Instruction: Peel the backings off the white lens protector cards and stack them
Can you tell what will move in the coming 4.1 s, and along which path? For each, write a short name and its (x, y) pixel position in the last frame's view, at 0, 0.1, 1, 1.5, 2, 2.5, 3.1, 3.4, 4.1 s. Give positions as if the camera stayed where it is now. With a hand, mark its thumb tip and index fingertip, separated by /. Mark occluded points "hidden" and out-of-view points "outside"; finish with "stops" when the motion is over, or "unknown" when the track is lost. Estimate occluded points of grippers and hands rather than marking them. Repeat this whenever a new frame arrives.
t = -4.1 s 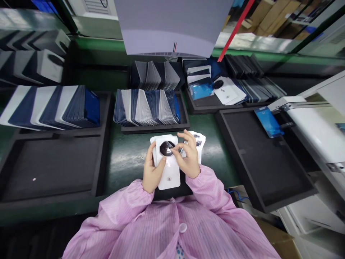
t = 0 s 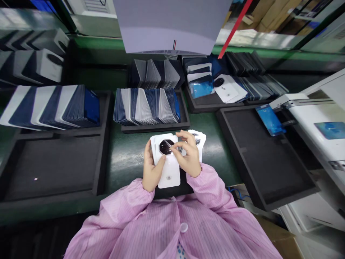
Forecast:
white lens protector card: (168, 162) (167, 161) (168, 160) (168, 160) (168, 160) (175, 162) (192, 150) (194, 147) (194, 147)
right hand: (173, 147)/(173, 149) (171, 153)/(169, 155) (170, 163)/(167, 164) (170, 163)/(168, 165) (171, 163)/(168, 164) (182, 146)/(188, 134) (196, 139)/(203, 133) (172, 147)/(175, 144) (171, 162)/(168, 165)

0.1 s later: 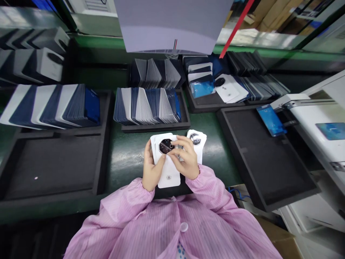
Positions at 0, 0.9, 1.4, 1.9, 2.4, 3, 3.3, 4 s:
white lens protector card: (168, 161) (168, 160) (168, 160) (168, 160) (176, 162) (192, 150) (194, 147) (194, 147)
right hand: (171, 153)/(169, 155) (170, 163)/(167, 164) (170, 163)/(168, 165) (172, 163)/(168, 164) (183, 146)/(188, 134) (197, 139)/(203, 133) (172, 147)/(176, 144) (171, 163)/(169, 165)

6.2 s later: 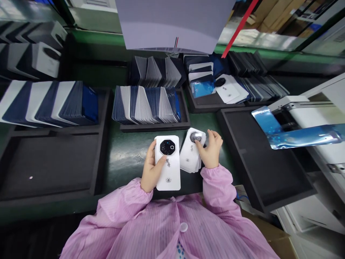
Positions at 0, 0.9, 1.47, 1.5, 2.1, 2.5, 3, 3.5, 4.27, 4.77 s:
white lens protector card: (168, 163) (168, 163) (168, 162) (168, 162) (168, 162) (167, 162) (196, 148) (193, 150) (193, 146) (193, 146)
right hand: (196, 141)/(206, 131) (171, 161)/(169, 164) (171, 164)/(173, 162) (171, 164)/(173, 162) (172, 163)/(174, 162) (172, 161)/(177, 153) (202, 140)/(214, 128) (194, 142)/(197, 135) (173, 147)/(175, 150) (170, 165)/(170, 167)

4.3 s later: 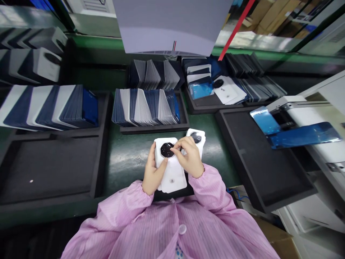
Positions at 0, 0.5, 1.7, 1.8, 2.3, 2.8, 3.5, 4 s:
right hand: (172, 148)/(174, 151) (170, 166)/(170, 168) (171, 166)/(169, 167) (171, 166)/(169, 168) (171, 167)/(170, 168) (170, 166)/(170, 166) stops

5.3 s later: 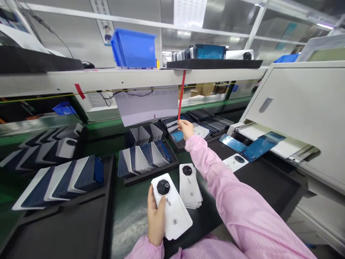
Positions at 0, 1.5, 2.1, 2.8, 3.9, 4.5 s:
small piece of red tape: (178, 121) (161, 189) (164, 190) (167, 188) (163, 191) (165, 192)
left hand: (162, 194)/(152, 184) (162, 192)/(163, 188) (163, 193)/(165, 194) (162, 196)/(163, 191) (162, 197)/(158, 187) (163, 198)/(159, 187)
right hand: (179, 117)/(178, 121) (168, 189)/(158, 190) (170, 193)/(161, 187) (169, 187)/(169, 189) (165, 191)/(163, 193) (166, 188)/(165, 177)

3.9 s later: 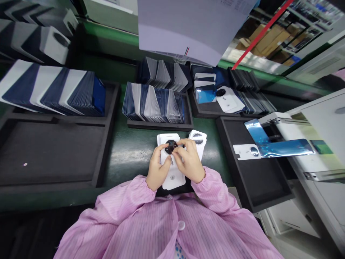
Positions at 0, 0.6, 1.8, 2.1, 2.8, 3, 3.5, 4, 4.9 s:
small piece of red tape: (172, 152) (173, 152) (174, 155) (173, 153) (175, 158) (174, 155) (174, 157) (174, 157) (178, 159)
left hand: (168, 156)/(168, 146) (170, 157)/(169, 146) (170, 159)/(171, 149) (169, 158)/(168, 148) (171, 160)/(171, 151) (170, 160)/(171, 151) (172, 162)/(175, 155) (171, 160)/(172, 152) (170, 158)/(169, 148)
right hand: (175, 153)/(172, 154) (176, 149)/(179, 139) (178, 155)/(176, 156) (179, 154)/(177, 154) (180, 156)/(177, 157) (178, 156)/(176, 155) (179, 156)/(177, 157) (178, 158)/(181, 155) (179, 158)/(178, 160)

